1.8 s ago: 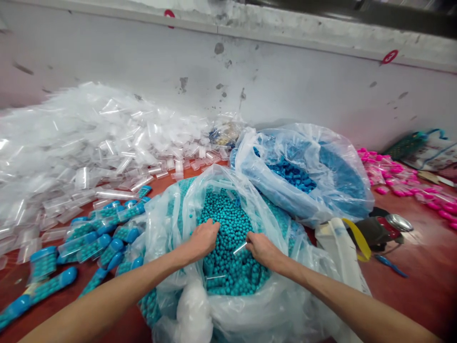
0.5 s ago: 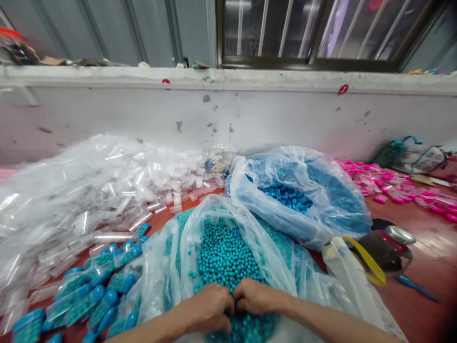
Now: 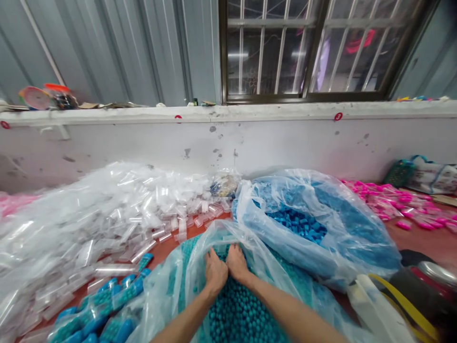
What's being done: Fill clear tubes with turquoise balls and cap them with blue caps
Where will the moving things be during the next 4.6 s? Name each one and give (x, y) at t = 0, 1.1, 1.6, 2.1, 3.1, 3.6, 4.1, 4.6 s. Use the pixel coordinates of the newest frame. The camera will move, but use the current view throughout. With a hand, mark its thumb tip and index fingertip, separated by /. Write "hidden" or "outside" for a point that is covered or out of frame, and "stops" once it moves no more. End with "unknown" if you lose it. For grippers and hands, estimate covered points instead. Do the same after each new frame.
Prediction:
clear plastic tube: hidden (225, 279) (225, 279) (225, 279) (235, 302) (227, 290) (235, 293) hidden
right hand: (231, 254)/(229, 246) (227, 236)/(226, 236) (233, 277)/(233, 283) (246, 242)/(240, 241) (243, 308)/(241, 294) (235, 297)/(231, 297) (239, 302)/(238, 299) (252, 289)/(246, 284)

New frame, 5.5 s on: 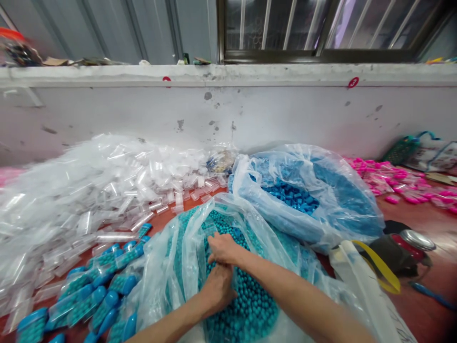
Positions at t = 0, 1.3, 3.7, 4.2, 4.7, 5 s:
clear plastic tube: hidden hidden (217, 259) (219, 260) (216, 264) (231, 268)
left hand: (232, 295)/(239, 263) (220, 276)/(221, 250) (228, 273)/(211, 241) (225, 273)/(210, 245) unknown
right hand: (212, 256)/(212, 247) (216, 237)/(213, 234) (220, 238)/(218, 248) (228, 239)/(219, 247) (213, 247)/(210, 250) (228, 250)/(226, 250)

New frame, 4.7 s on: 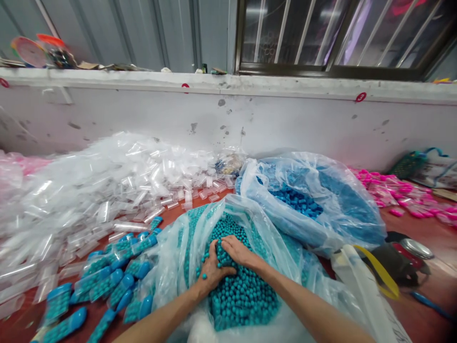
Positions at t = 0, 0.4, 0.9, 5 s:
clear plastic bag of turquoise balls: (236, 274) (236, 274) (236, 274) (228, 266)
clear plastic tube: (224, 257) (239, 260) (255, 296) hidden
right hand: (221, 242)/(217, 245) (235, 245)/(233, 245) (260, 291)/(257, 289) unknown

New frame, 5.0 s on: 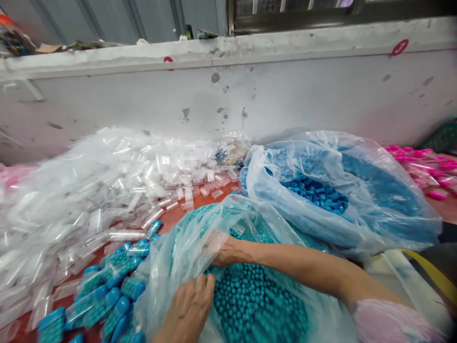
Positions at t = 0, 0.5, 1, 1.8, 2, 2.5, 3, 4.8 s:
clear plastic bag of turquoise balls: (239, 279) (246, 286) (251, 284) stops
clear plastic tube: hidden (234, 257) (234, 257) (229, 244) (230, 246) (250, 258) (248, 272) hidden
left hand: (192, 300)/(214, 280) (193, 299)/(210, 274) (211, 260)/(218, 246) (230, 248)/(233, 242) (228, 251)/(232, 245) (247, 266)/(249, 256) (247, 276)/(248, 267) (241, 287)/(242, 264)

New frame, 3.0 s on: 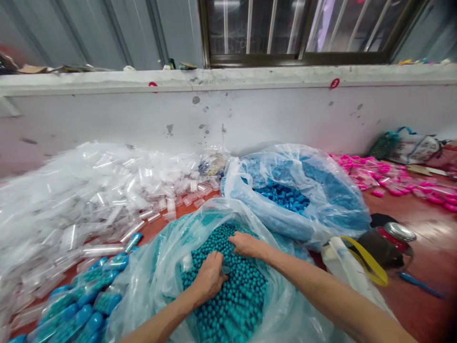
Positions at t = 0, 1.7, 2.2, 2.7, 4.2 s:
left hand: (222, 276)/(224, 267) (217, 287)/(220, 266) (204, 268)/(208, 256) (200, 261)/(202, 249) (195, 272)/(200, 248)
right hand: (237, 250)/(232, 245) (210, 245)/(205, 247) (212, 234)/(211, 232) unknown

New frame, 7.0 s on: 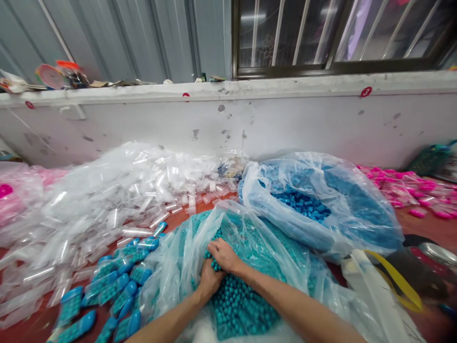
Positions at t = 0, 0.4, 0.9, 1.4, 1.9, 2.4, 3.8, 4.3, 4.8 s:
clear plastic bag of turquoise balls: (236, 278) (236, 278) (236, 278) (236, 278) (236, 278) (236, 278) (232, 265) (231, 263) (229, 263)
left hand: (229, 263)/(224, 249) (230, 279)/(218, 244) (222, 274)/(219, 251) (220, 263)/(221, 254) (221, 269)/(221, 253) (213, 305)/(225, 273) (209, 254)/(204, 236) (207, 257)/(204, 238) (204, 257)/(200, 239)
right hand: (208, 245)/(206, 246) (222, 237)/(213, 243) (221, 267)/(211, 257) (226, 280)/(222, 274) (239, 247)/(234, 245) (226, 253)/(220, 255) unknown

